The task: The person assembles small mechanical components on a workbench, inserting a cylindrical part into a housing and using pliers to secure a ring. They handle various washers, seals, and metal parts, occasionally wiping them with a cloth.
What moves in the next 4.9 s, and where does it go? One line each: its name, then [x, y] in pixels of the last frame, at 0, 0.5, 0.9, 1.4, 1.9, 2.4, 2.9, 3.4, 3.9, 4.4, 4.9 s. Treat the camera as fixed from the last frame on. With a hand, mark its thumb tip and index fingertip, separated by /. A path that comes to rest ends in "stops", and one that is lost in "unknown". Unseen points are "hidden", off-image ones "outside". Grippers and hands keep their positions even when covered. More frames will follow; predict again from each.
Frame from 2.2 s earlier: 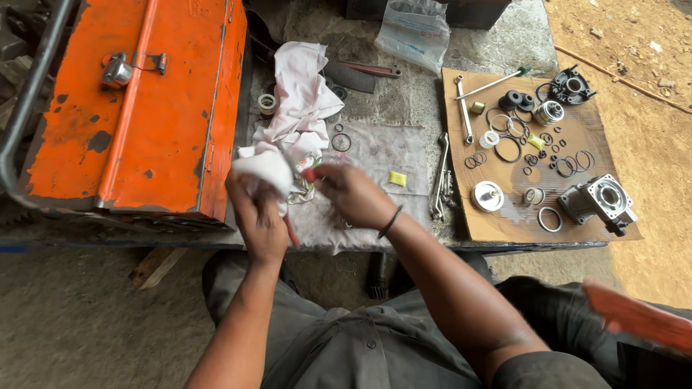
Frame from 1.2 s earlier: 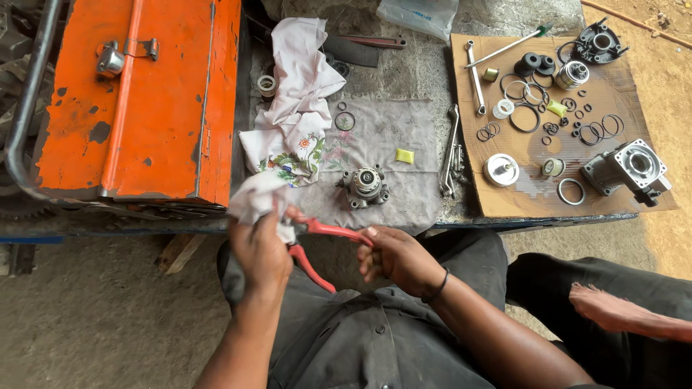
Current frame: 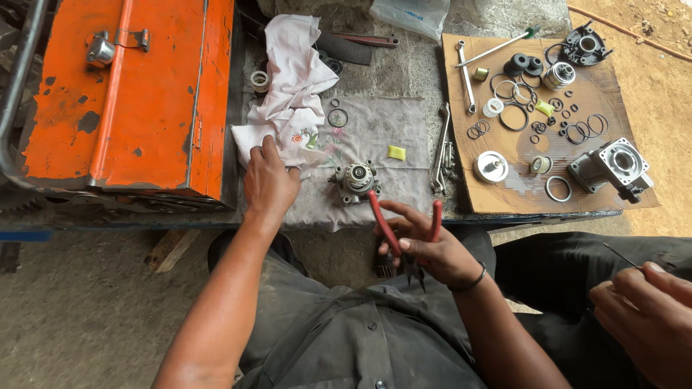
red-handled pliers: [409, 240] [427, 231] [415, 231] [388, 233] [348, 255] [350, 262] [349, 264] [351, 258] [367, 254] [354, 260] [329, 230]
small white rag: [290, 151] [270, 173] stops
left hand: [297, 169]/[268, 137] [359, 182]/[353, 158] [358, 183]/[353, 160] [360, 182]/[354, 159] [356, 181]/[352, 157] [345, 183]/[348, 156] [333, 180]/[335, 160] [332, 177]/[334, 160] [328, 187]/[328, 168] [330, 182]/[323, 163] [340, 259]/[308, 177]
right hand: [401, 245]/[381, 205] [423, 234]/[409, 194] [410, 233]/[397, 196] [379, 243]/[368, 209] [350, 288]/[340, 237] [346, 297]/[335, 238] [344, 299]/[334, 241] [351, 296]/[337, 217] [366, 275]/[371, 207] [341, 281]/[345, 217] [360, 175]/[314, 188]

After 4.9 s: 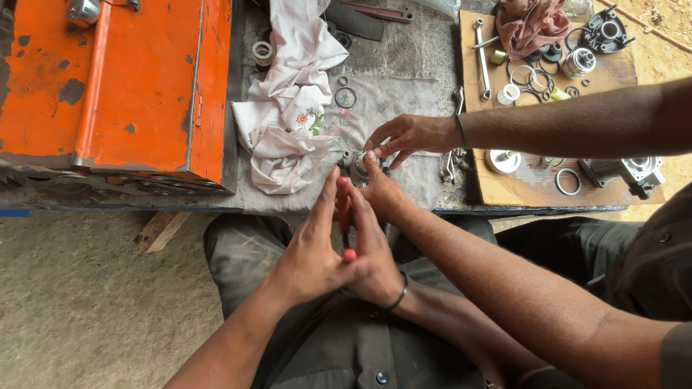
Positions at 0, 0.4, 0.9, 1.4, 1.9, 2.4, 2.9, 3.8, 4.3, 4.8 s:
red-handled pliers: [347, 227] [311, 161] [346, 102] [348, 100] [357, 102] [356, 102] [356, 103] [367, 104] stops
square-flanged metal housing: [360, 166] [360, 166] [359, 165] [353, 168] [350, 168] [348, 168] [355, 173] [362, 174] [357, 180] [362, 181]
left hand: [369, 265]/[331, 172] [317, 163]/[312, 102] [352, 117]/[355, 47] [353, 113]/[362, 49] [360, 116]/[381, 61] [353, 121]/[376, 62] [356, 126]/[376, 65] [365, 130]/[384, 66] [367, 129]/[382, 68] [364, 129]/[377, 71]
right hand: [377, 166]/[327, 179] [378, 164]/[342, 177] [377, 168]/[344, 178] [372, 164]/[342, 181] [376, 168]/[341, 184] [379, 173]/[347, 182] [374, 184]/[351, 184] [374, 183]/[351, 180] [376, 171]/[350, 175] [390, 174]/[365, 176]

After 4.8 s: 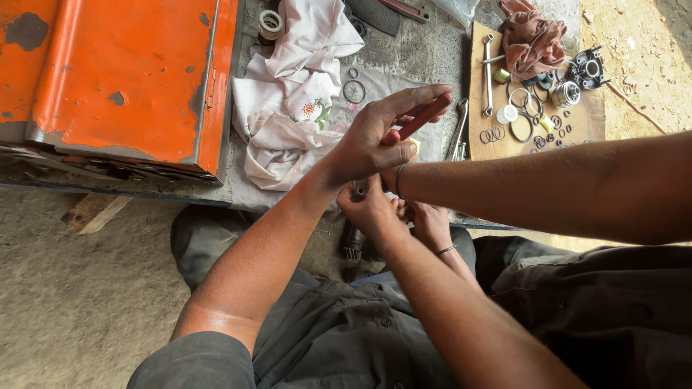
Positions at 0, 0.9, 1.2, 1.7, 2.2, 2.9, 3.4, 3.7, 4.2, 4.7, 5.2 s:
red-handled pliers: [412, 122] [405, 115] [408, 119] [411, 124] [422, 124] [427, 132] [431, 141] [423, 141] [425, 150] [416, 147] [396, 146]
square-flanged metal housing: [363, 189] hidden hidden hidden hidden hidden [393, 209] [385, 207] [375, 204] [363, 200] [364, 188]
left hand: [406, 149]/[436, 90] [412, 145]/[428, 74] [412, 145]/[432, 77] [415, 152]/[437, 83] [426, 152]/[448, 85] [433, 147]/[451, 99] [438, 150]/[454, 116] [430, 147]/[446, 120] [433, 151]/[442, 131] [425, 155]/[433, 126] [391, 160]/[417, 125]
right hand: [396, 187]/[368, 185] [360, 194]/[357, 181] [408, 185]/[382, 182] [354, 208]/[347, 199] [350, 191]/[343, 188] [354, 204]/[351, 200] [344, 200]/[346, 190] [340, 205]/[351, 189] [384, 201]/[384, 201] [381, 198]/[379, 195] [387, 183]/[383, 193]

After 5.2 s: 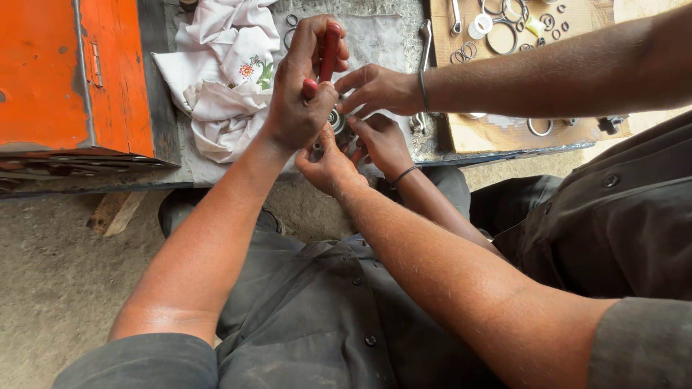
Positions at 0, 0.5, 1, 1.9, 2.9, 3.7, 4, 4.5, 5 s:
red-handled pliers: [322, 68] [335, 44] [341, 48] [349, 62] [355, 73] [360, 83] [347, 71] [319, 46] [330, 48]
left hand: [324, 86]/[336, 36] [339, 62]/[351, 24] [347, 57]/[352, 21] [344, 85]/[369, 10] [367, 70]/[367, 57] [380, 78]/[380, 56] [377, 83]/[370, 58] [335, 60]/outside [343, 62]/[350, 8]
right hand: [351, 120]/[353, 133] [349, 117]/[356, 126] [352, 130]/[340, 133] [349, 147]/[324, 140] [339, 158]/[316, 142] [323, 160]/[307, 139] [314, 167]/[304, 142] [352, 129]/[324, 135] [350, 122]/[314, 129]

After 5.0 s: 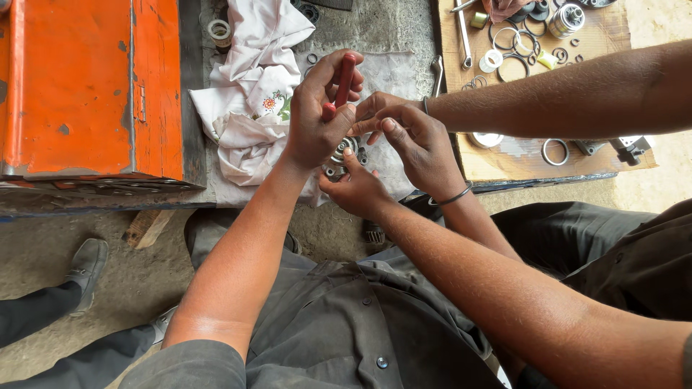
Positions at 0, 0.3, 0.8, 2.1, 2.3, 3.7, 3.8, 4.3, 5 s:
red-handled pliers: [338, 93] [341, 98] [340, 99] [332, 96] [341, 94] hidden hidden hidden [251, 122]
left hand: [351, 105]/[358, 57] [352, 111]/[358, 64] [351, 111]/[354, 75] [345, 103]/[340, 82] [349, 102]/[344, 81] [367, 101]/[358, 72] [368, 100]/[360, 73] [373, 110]/[377, 96] [305, 140]/[313, 96]
right hand: [363, 155]/[328, 162] [367, 159]/[330, 163] [367, 165]/[329, 165] [364, 165]/[332, 167] [365, 176]/[330, 175] [364, 169]/[330, 171] [367, 170]/[333, 171] [356, 176]/[329, 175] [335, 172]/[340, 131]

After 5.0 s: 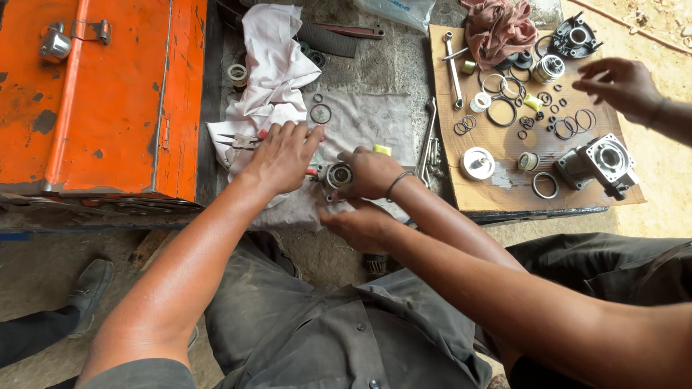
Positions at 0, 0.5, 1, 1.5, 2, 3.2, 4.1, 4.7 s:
red-handled pliers: [257, 149] [256, 160] stops
square-flanged metal housing: [338, 178] [374, 178] [383, 222] [361, 253] [343, 251] [361, 279] [361, 283] [355, 271]
left hand: [308, 168]/[318, 126] [296, 184]/[293, 128] [336, 258]/[323, 180] [359, 312]/[335, 202] [344, 293]/[326, 211] [359, 334]/[348, 233] [348, 338]/[349, 237] [354, 315]/[347, 235]
right hand: [337, 199]/[343, 160] [403, 190]/[374, 178] [396, 202]/[348, 219] [369, 225]/[333, 234] [367, 237]/[333, 251] [396, 230]/[374, 242] [420, 244]/[399, 238] [349, 315]/[349, 270]

